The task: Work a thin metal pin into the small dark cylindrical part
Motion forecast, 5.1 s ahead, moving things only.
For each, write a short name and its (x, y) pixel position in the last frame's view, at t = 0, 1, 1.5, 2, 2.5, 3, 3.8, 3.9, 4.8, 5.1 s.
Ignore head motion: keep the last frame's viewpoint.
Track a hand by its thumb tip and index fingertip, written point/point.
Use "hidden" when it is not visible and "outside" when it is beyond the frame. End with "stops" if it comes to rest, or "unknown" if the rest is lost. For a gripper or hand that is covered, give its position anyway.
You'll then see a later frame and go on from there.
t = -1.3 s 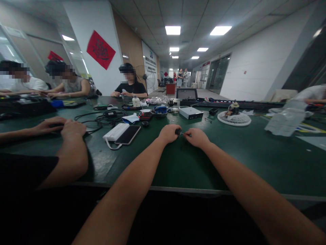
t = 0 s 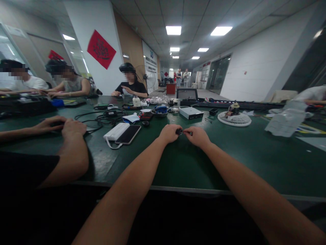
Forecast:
left hand: (178, 134)/(182, 131) (179, 133)/(182, 130) (178, 134)/(182, 131) (179, 130)/(177, 127) (178, 131)/(176, 127) (178, 132)/(177, 128) (180, 133)/(179, 129) (180, 133)/(179, 129) (181, 134)/(181, 131) (180, 135)/(182, 132)
right hand: (185, 133)/(183, 132) (186, 132)/(183, 130) (184, 135)/(182, 133) (183, 136)/(183, 134) (180, 140)/(184, 139) (184, 136)/(182, 133) stops

